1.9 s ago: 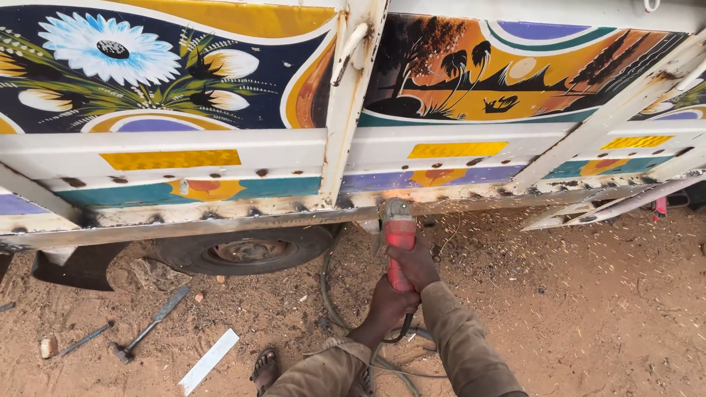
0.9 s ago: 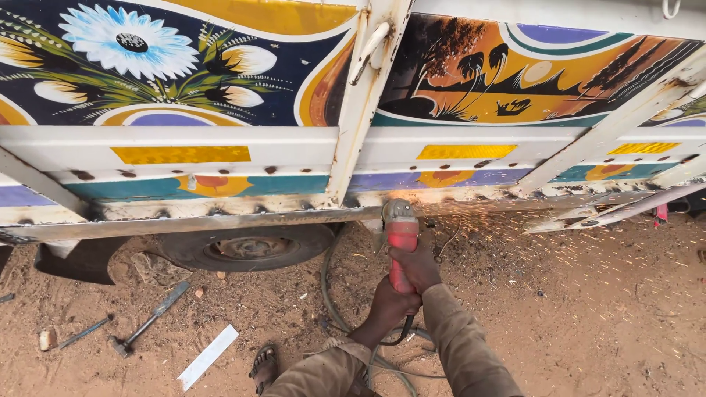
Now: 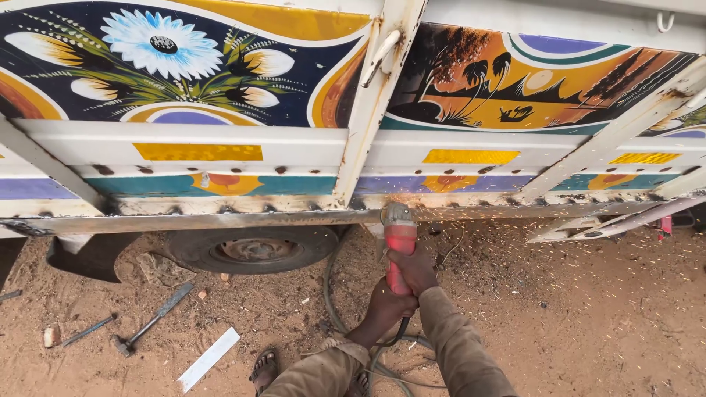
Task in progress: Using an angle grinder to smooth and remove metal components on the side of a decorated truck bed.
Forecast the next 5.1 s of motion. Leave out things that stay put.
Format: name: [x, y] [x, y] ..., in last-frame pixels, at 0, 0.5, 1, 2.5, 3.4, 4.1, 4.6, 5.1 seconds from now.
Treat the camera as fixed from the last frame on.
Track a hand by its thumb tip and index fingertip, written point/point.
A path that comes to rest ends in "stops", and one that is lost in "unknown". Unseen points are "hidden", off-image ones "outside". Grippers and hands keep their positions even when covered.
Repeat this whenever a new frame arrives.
right hand: [390, 252]/[396, 244] [387, 251]/[393, 249] [384, 251]/[390, 251] [380, 249]/[388, 245] [377, 249]/[384, 243] [392, 247]/[404, 232] [381, 250]/[387, 249] [379, 248]/[383, 246]

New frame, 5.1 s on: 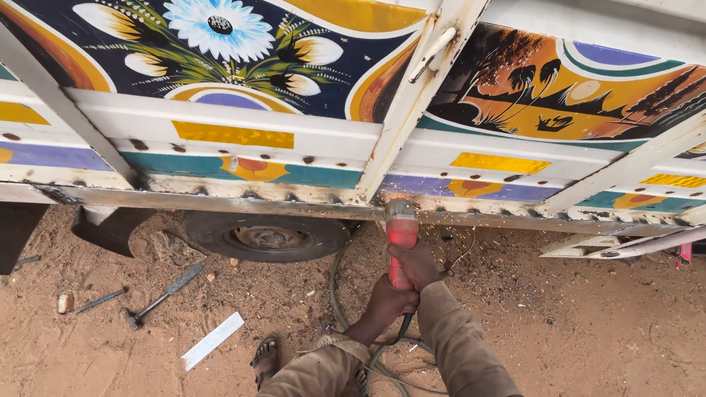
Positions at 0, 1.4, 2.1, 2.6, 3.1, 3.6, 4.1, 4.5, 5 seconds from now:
red angle grinder: [402, 240] [445, 243] [439, 240] [442, 242] [439, 243] [433, 242] [433, 240] [432, 242] [428, 246]
left hand: [418, 295]/[414, 280] [454, 301]/[449, 284] [451, 297]/[446, 281] [454, 297]/[448, 283] [452, 300]/[445, 284] [446, 298]/[441, 283] [444, 298]/[439, 283] [445, 298]/[440, 284] [442, 304]/[436, 288]
right hand: [391, 247]/[395, 245] [436, 248]/[439, 244] [426, 246]/[436, 239] [431, 247]/[441, 241] [427, 249]/[440, 243] [421, 249]/[427, 244] [420, 247]/[427, 241] [420, 248]/[430, 240] [417, 252]/[427, 247]

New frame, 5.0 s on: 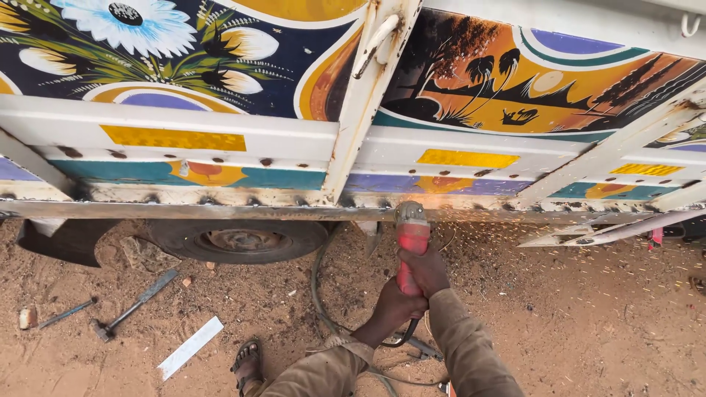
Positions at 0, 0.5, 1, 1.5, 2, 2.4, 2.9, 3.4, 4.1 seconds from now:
red angle grinder: [413, 244] [413, 242] [409, 242] [402, 238] [392, 236] [383, 231] [388, 228] [394, 231] [391, 242]
left hand: [428, 303]/[422, 286] [427, 301]/[422, 287] [424, 300]/[415, 281] [414, 298]/[410, 286] [387, 291]/[385, 285] [379, 286]/[382, 272] [382, 281]/[385, 276] [386, 285]/[390, 275] [386, 294]/[383, 291]
right hand: [401, 251]/[412, 244] [401, 250]/[408, 243] [398, 250]/[405, 239] [391, 248]/[396, 243] [383, 241]/[388, 237] [372, 233]/[386, 239] [379, 231]/[387, 238] [388, 240]/[393, 243] [399, 249]/[394, 245]

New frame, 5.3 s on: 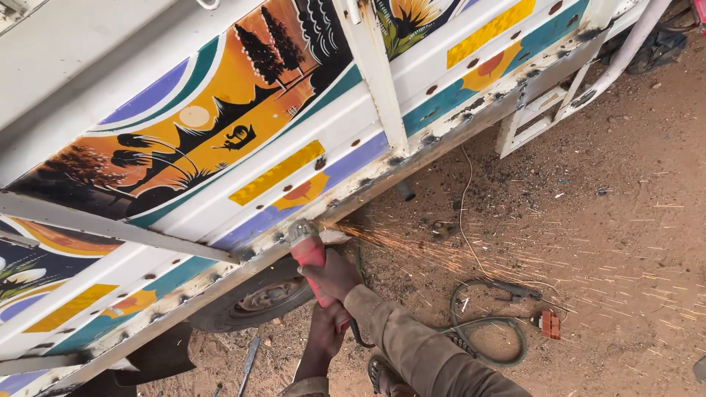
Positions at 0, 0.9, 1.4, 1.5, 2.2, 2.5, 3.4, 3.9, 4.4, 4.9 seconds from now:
red angle grinder: [311, 259] [350, 228] stops
left hand: [342, 301]/[343, 296] [385, 270]/[384, 258] [386, 272]/[379, 261] [385, 274]/[379, 263] [383, 277]/[377, 268] [382, 277]/[376, 268] [384, 273]/[379, 263] [385, 271]/[380, 261] [381, 272]/[376, 264] [378, 274]/[372, 269]
right hand: [300, 271]/[317, 264] [341, 237]/[353, 234] [348, 236]/[355, 235] [344, 238]/[353, 232] [343, 239]/[353, 235] [343, 239]/[351, 235] [345, 237]/[355, 235] [347, 238]/[356, 236] [338, 239]/[347, 238] [345, 235]/[355, 234]

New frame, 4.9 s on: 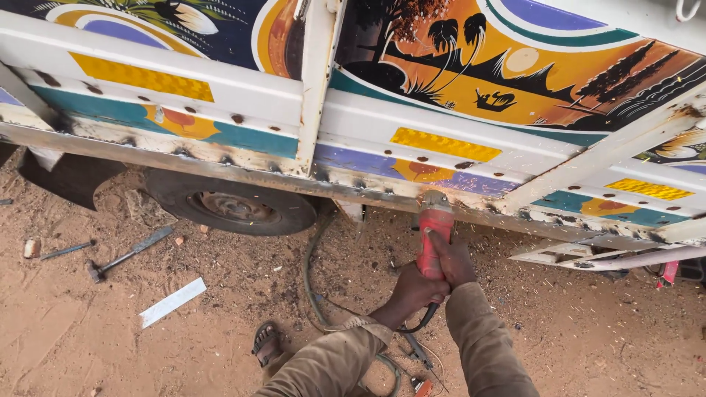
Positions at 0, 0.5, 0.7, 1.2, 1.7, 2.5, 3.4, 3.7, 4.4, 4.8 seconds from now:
red angle grinder: [436, 230] [412, 241] [399, 256] [380, 231] [381, 228] [387, 228] [377, 227] [378, 228] [375, 228] [373, 224]
left hand: [447, 287]/[442, 278] [427, 299]/[423, 287] [410, 317]/[405, 300] [382, 288]/[380, 277] [374, 285]/[373, 275] [382, 284]/[385, 277] [374, 282]/[376, 276] [371, 282]/[373, 279] [373, 282]/[375, 273] [367, 279]/[365, 277]
right hand: [431, 233]/[430, 237] [408, 245]/[408, 250] [394, 263]/[393, 264] [374, 235]/[378, 228] [382, 232]/[394, 222] [381, 232]/[392, 234] [374, 234]/[374, 233] stops

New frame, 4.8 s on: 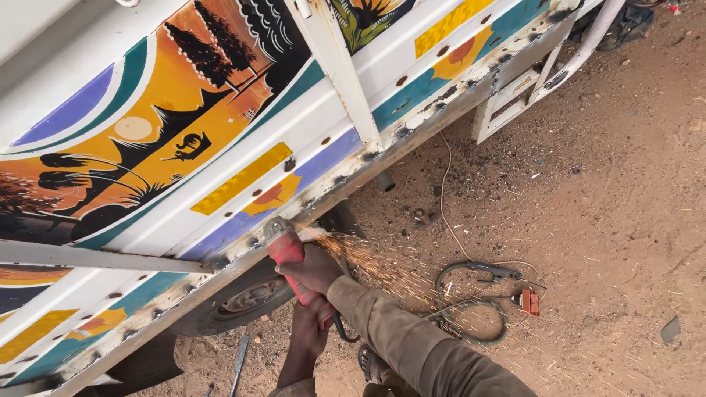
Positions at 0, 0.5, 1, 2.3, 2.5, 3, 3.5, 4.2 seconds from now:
red angle grinder: [288, 255] [292, 256] [310, 251] [291, 256] [293, 255] [303, 250] [343, 245] [295, 260]
left hand: [325, 296]/[323, 295] [327, 298]/[328, 294] [346, 292]/[346, 283] [325, 299]/[323, 303] [328, 297]/[323, 303] [332, 294]/[331, 296] [377, 290]/[372, 278] [329, 302]/[330, 291]
right hand: [280, 271]/[295, 260] [282, 271]/[298, 260] [300, 263]/[312, 253] [282, 273]/[298, 265] [285, 270]/[304, 262] [292, 265]/[313, 258] [332, 257]/[336, 251] [285, 277]/[300, 262]

